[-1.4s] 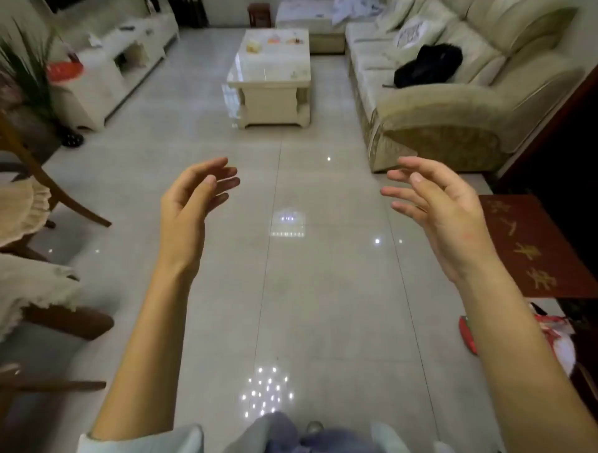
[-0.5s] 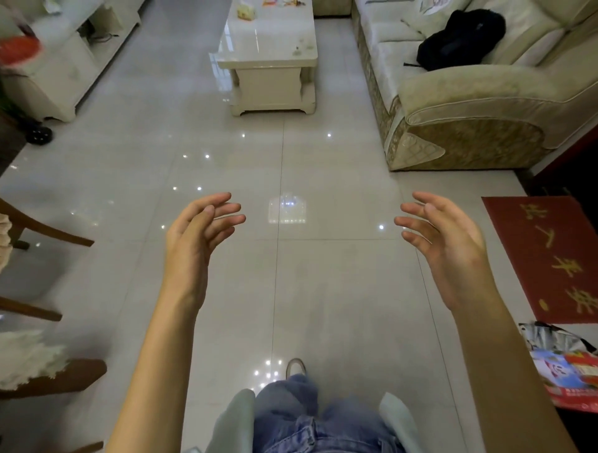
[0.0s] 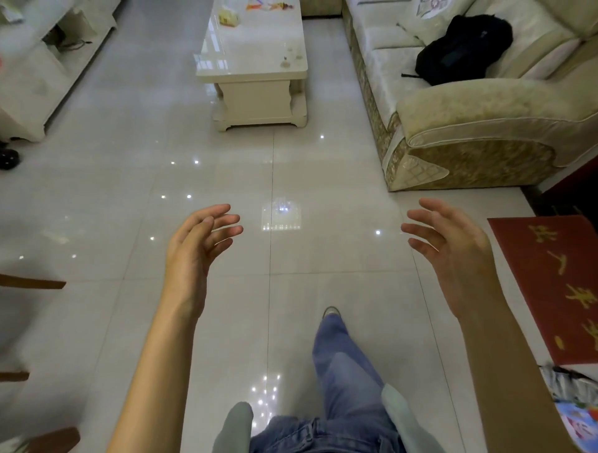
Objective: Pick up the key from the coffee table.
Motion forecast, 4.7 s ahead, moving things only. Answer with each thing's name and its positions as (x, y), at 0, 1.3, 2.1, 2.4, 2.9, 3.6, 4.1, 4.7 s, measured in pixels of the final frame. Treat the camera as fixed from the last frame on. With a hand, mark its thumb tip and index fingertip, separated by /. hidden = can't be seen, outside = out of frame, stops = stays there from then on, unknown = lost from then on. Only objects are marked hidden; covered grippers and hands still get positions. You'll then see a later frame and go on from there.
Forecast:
small silver keys on a ring: (285, 59) (285, 59) (285, 59) (285, 59) (285, 59) (285, 59) (285, 59) (278, 24)
left hand: (214, 218)/(230, 207) outside outside outside outside (280, 38)/(282, 37) (286, 61)/(282, 60) (283, 49)/(284, 47)
right hand: (433, 208)/(419, 197) outside outside outside outside outside (303, 31)/(300, 29) (299, 35)/(295, 31)

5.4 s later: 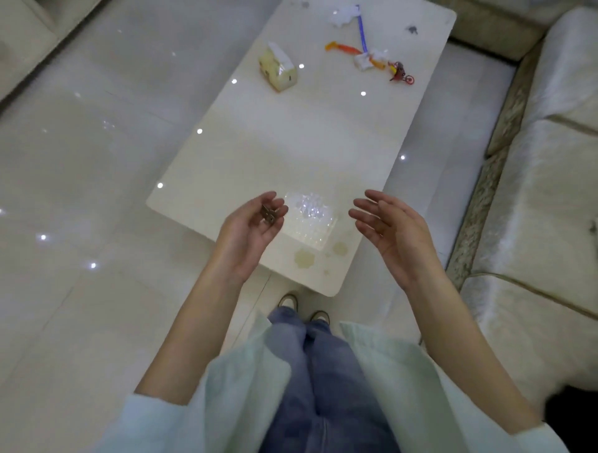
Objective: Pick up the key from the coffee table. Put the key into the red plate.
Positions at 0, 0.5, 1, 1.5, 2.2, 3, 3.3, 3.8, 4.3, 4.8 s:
small silver keys on a ring: (268, 214) (184, 250) (12, 279) outside outside outside outside outside outside outside
left hand: (264, 198)/(275, 195) (180, 231)/(190, 223) (6, 261)/(14, 248) outside outside outside outside outside outside outside
right hand: (374, 202)/(364, 191) (343, 207)/(326, 199) (182, 187)/(159, 183) outside outside outside outside outside outside outside

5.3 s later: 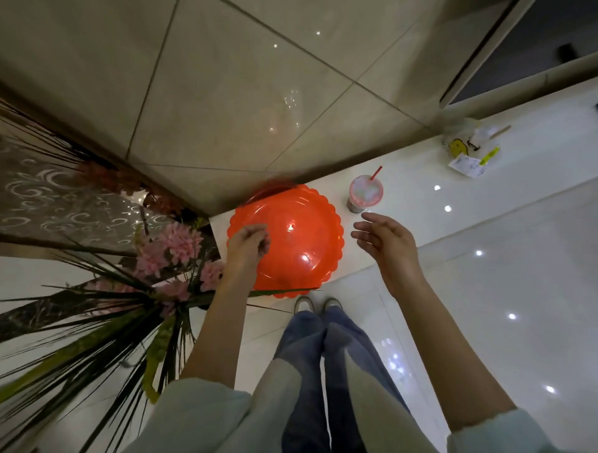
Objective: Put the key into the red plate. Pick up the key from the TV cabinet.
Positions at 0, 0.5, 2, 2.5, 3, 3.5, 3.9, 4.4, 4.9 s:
small silver keys on a ring: (262, 245) (275, 240) (288, 249) (288, 249) (288, 249) hidden hidden hidden hidden
left hand: (263, 231)/(267, 224) (282, 245)/(282, 239) (294, 183)/(301, 173) (346, 140)/(376, 127) (494, 159)/(535, 157) outside outside outside outside
right hand: (371, 223)/(360, 213) (344, 228)/(335, 221) (424, 218)/(415, 205) outside outside outside outside outside outside

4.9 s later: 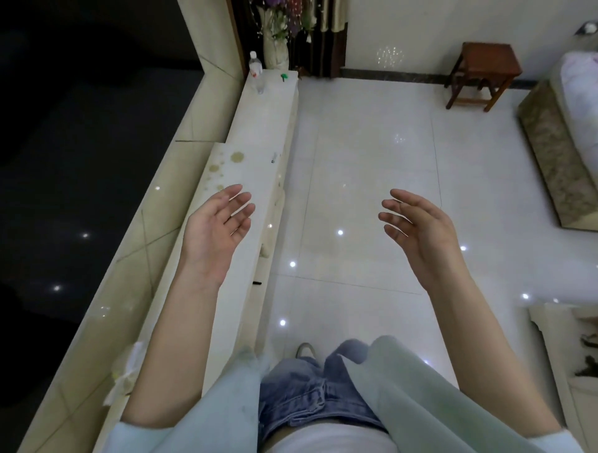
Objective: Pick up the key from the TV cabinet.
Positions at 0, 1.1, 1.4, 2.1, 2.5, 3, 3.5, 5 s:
small silver keys on a ring: (240, 187) (240, 187) (240, 187) (240, 187) (240, 187) (239, 192) hidden (240, 137)
left hand: (228, 195)/(242, 186) (239, 79)/(244, 70) (213, 90)/(217, 82) (223, 143)/(220, 136) (231, 181)/(229, 175) (237, 195)/(234, 189) (239, 194)/(235, 190) (263, 193)/(250, 188)
right hand: (398, 205)/(390, 190) (323, 54)/(316, 46) (279, 60)/(270, 56) (238, 125)/(233, 125) (240, 171)/(235, 171) (240, 192)/(234, 192) (250, 187)/(247, 187) (231, 138)/(232, 146)

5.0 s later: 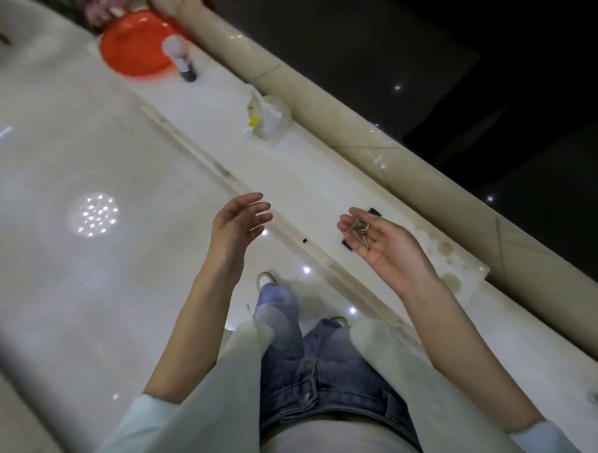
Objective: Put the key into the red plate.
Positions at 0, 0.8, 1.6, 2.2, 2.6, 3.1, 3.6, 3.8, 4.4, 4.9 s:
small silver keys on a ring: (361, 230) (130, 119) outside outside outside outside (126, 32) (131, 38) (143, 55) (130, 39)
left hand: (255, 210)/(263, 195) outside outside outside outside outside outside outside outside outside
right hand: (364, 217)/(348, 211) (127, 109)/(111, 106) outside outside outside outside (123, 25)/(130, 29) (133, 41)/(138, 43) (139, 55)/(147, 55) (110, 8)/(114, 7)

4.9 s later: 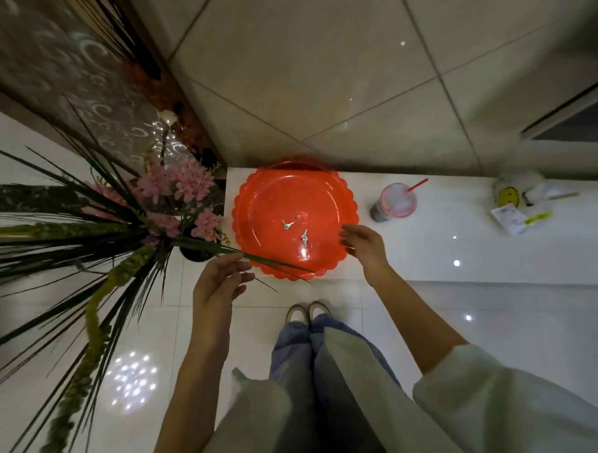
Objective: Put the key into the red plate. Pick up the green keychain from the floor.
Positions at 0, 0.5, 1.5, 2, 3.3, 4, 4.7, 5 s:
left hand: (238, 271)/(245, 255) (259, 252)/(277, 234) outside outside outside outside outside outside
right hand: (343, 236)/(340, 228) (497, 250)/(485, 236) outside outside outside outside outside outside

